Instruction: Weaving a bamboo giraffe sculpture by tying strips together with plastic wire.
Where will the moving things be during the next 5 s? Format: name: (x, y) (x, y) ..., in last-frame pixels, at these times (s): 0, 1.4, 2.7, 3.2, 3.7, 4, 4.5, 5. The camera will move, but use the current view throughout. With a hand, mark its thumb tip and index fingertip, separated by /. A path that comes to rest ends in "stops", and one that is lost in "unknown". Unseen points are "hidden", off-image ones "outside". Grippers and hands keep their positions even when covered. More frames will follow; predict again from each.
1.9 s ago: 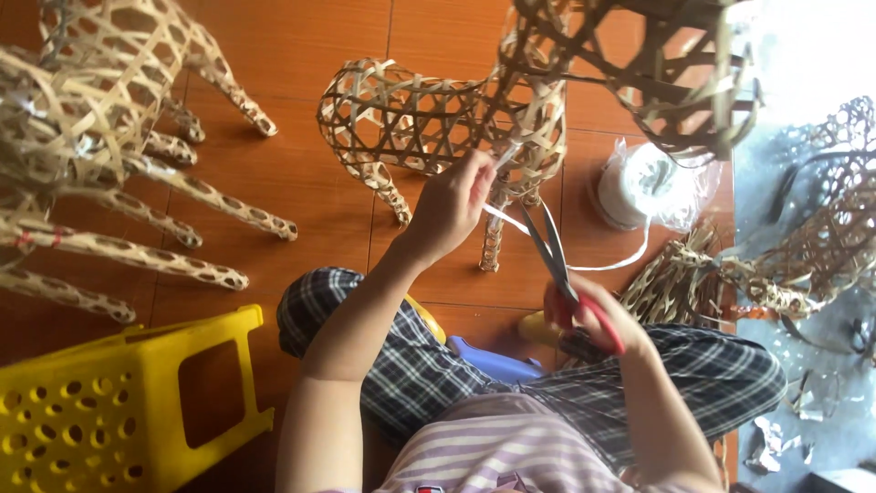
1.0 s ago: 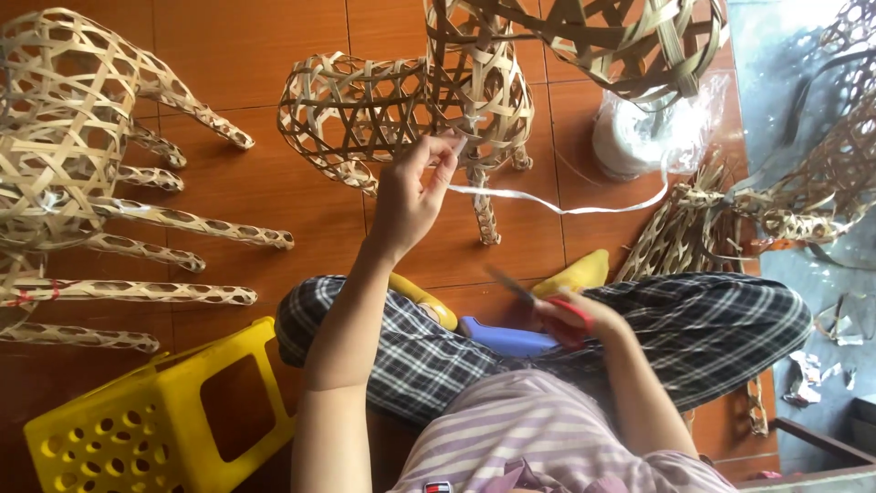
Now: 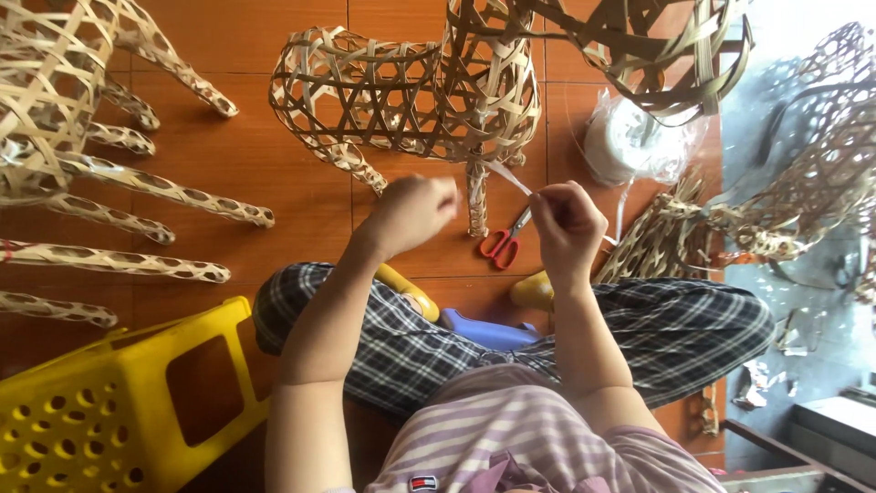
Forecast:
woven bamboo giraffe: (438, 93) (451, 82) (449, 89) (453, 91) (445, 134) (448, 140) (471, 132) (481, 142)
white plastic string: (515, 181) (496, 124) (504, 140) (494, 158) (493, 180) (498, 177) (501, 185) (507, 200)
left hand: (459, 206)/(453, 208) (482, 128)/(504, 105) (504, 151)/(498, 147) (488, 152)/(488, 150) (488, 155)/(480, 159) (491, 142)/(485, 142) (480, 145)/(471, 158) (508, 189)/(506, 193)
right hand: (528, 198)/(532, 201) (508, 134)/(503, 144) (499, 139)/(496, 134) (510, 162)/(505, 124) (493, 159)/(495, 147) (496, 147)/(489, 124) (536, 140)/(542, 145) (541, 172)/(546, 176)

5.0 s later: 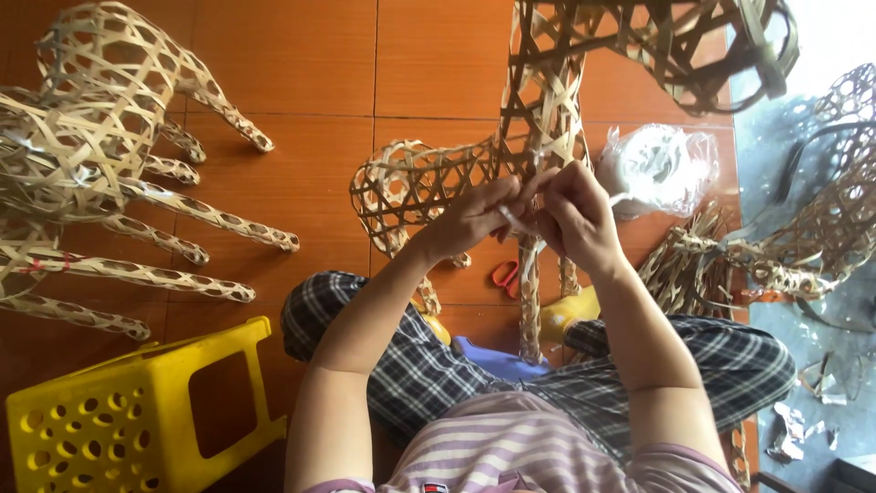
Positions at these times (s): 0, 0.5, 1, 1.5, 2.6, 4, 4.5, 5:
red-handled scissors: (511, 275) (511, 275) (511, 275) (511, 275) (511, 275) (511, 275) (511, 275) (531, 253)
woven bamboo giraffe: (493, 167) (486, 174) (481, 173) (492, 171) (492, 171) (451, 102) (432, 111) (409, 81)
white plastic string: (517, 222) (536, 197) (541, 201) (595, 170) (533, 185) (549, 130) (549, 130) (513, 129)
left hand: (518, 212)/(516, 215) (534, 191)/(524, 192) (542, 192)/(539, 180) (538, 181)/(540, 176) (524, 188)/(522, 184) (482, 179)/(481, 171) (461, 170)/(451, 143) (450, 121)/(448, 99)
right hand: (550, 196)/(554, 199) (540, 196)/(545, 184) (550, 196)/(549, 193) (543, 190)/(546, 171) (542, 191)/(540, 183) outside (543, 323)/(534, 340) (505, 275)/(527, 267)

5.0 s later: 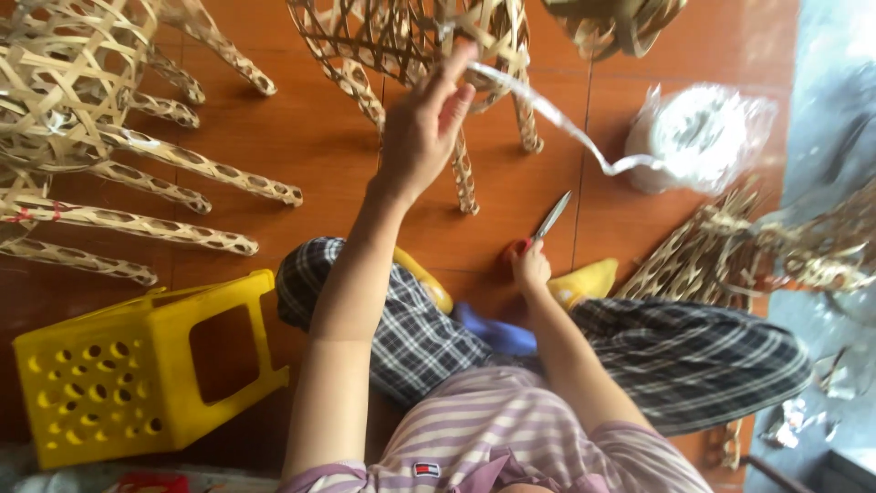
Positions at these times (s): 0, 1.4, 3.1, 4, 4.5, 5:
red-handled scissors: (539, 233) (505, 210) (514, 253) stops
woven bamboo giraffe: (418, 34) (418, 34) (442, 55) (497, 54) (524, 33) (519, 43)
white plastic string: (534, 100) (501, 137) (610, 188) (610, 188) (564, 197) (497, 145)
left hand: (465, 84)/(465, 59) (434, 97)/(438, 94) (468, 136)/(447, 126) (431, 132)/(454, 95) (415, 74)/(404, 33) (474, 117)/(468, 108)
right hand: (511, 252)/(534, 245) (514, 227)/(495, 217) (523, 70)/(519, 63) (511, 135)/(509, 129) (469, 150)/(486, 116) (496, 165)/(494, 154)

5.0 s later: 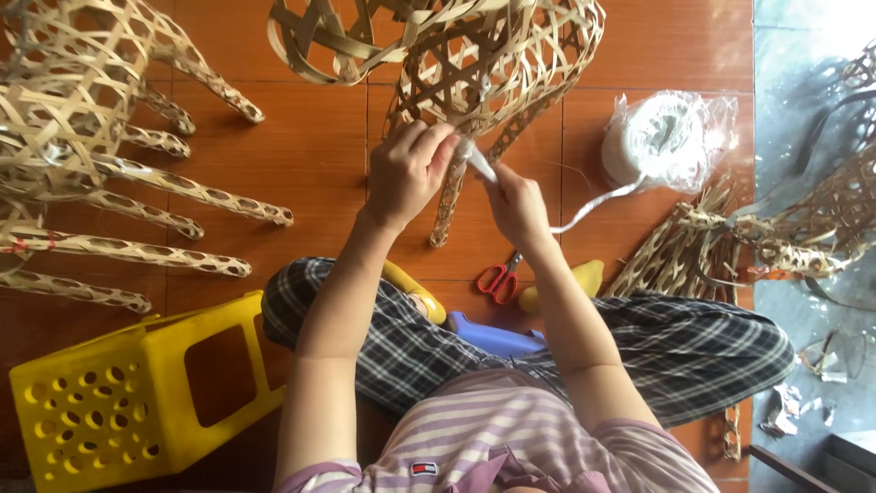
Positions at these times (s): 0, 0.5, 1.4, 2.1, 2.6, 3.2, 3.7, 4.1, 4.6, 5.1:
woven bamboo giraffe: (493, 62) (497, 71) (478, 79) (461, 119) (461, 113) (471, 75) (487, 51) (492, 50) (489, 55) (478, 94)
white plastic string: (479, 162) (470, 160) (503, 173) (486, 143) (511, 200) (467, 173) (475, 153) (464, 157) (461, 157) (566, 185)
left hand: (456, 135)/(449, 127) (479, 178)/(471, 177) (459, 120)/(463, 126) (459, 102)/(459, 116) (457, 103)/(462, 113) (453, 115)/(459, 126) (463, 120)/(469, 131) (467, 119)/(473, 122) (465, 121)/(473, 124) (455, 122)/(474, 104)
right hand: (482, 179)/(480, 168) (480, 190)/(486, 181) (516, 193)/(524, 196) (492, 164)/(497, 166) (437, 168)/(457, 158) (493, 184)/(498, 187) (475, 168)/(486, 186) (455, 170)/(467, 180) (458, 166)/(471, 179) (502, 126)/(509, 134)

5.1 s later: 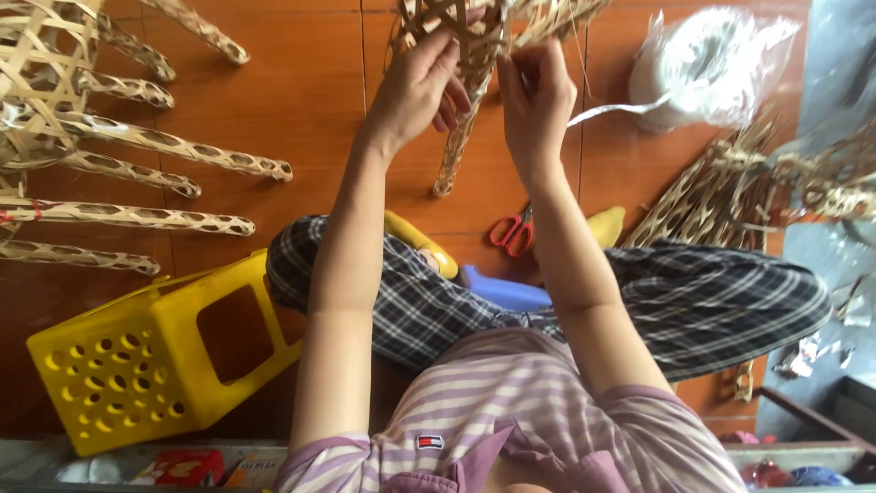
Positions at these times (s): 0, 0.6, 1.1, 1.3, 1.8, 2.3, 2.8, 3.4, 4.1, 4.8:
woven bamboo giraffe: (479, 16) (485, 17) (472, 40) (467, 42) (478, 20) outside outside outside outside (488, 16)
white plastic string: (582, 116) (594, 112) (639, 89) (628, 90) (614, 100) (583, 93) (563, 110) (578, 107) (474, 100) (457, 117)
left hand: (454, 53)/(476, 30) (446, 46)/(477, 14) (448, 45)/(477, 35) (441, 37)/(470, 23) (439, 52)/(442, 51) (421, 87)/(420, 90) (474, 89)/(467, 93) (469, 91)/(467, 89) (451, 69)/(450, 66) (447, 110)/(450, 115)
right hand: (508, 56)/(516, 65) (499, 50)/(516, 23) (493, 47)/(491, 37) (487, 51)/(482, 57) (478, 57)/(463, 39) (480, 71)/(478, 44) (478, 101)/(499, 44) (479, 80)/(472, 66) (486, 65)/(491, 63) (488, 85)/(493, 91)

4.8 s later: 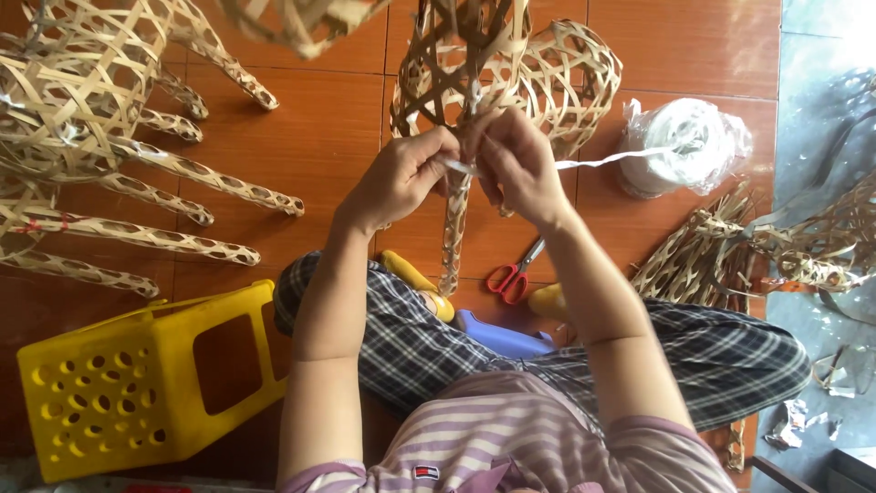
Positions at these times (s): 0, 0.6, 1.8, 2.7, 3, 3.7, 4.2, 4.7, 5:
red-handled scissors: (519, 270) (519, 270) (519, 270) (519, 270) (519, 270) (526, 249) (497, 251) (499, 214) (474, 149)
woven bamboo giraffe: (495, 85) (500, 90) (501, 87) (500, 96) (474, 84) (490, 52) stops
white plastic string: (461, 167) (463, 153) (556, 180) (517, 162) (512, 187) (512, 92) (522, 144) (457, 173) (442, 152)
left hand: (454, 160)/(456, 165) (456, 154)/(452, 148) (448, 136)/(443, 109) (477, 217)/(453, 218) (479, 146)/(472, 144) (458, 147)/(448, 143) (493, 123)/(499, 95) (424, 131)/(433, 141) (428, 137)/(437, 148)
right hand: (492, 141)/(496, 148) (467, 182)/(472, 178) (464, 144)/(460, 139) (454, 184)/(459, 178) (468, 225)/(463, 210) (506, 267)/(525, 256) (487, 261)/(485, 261) (520, 228)/(487, 234) (490, 161)/(462, 170)

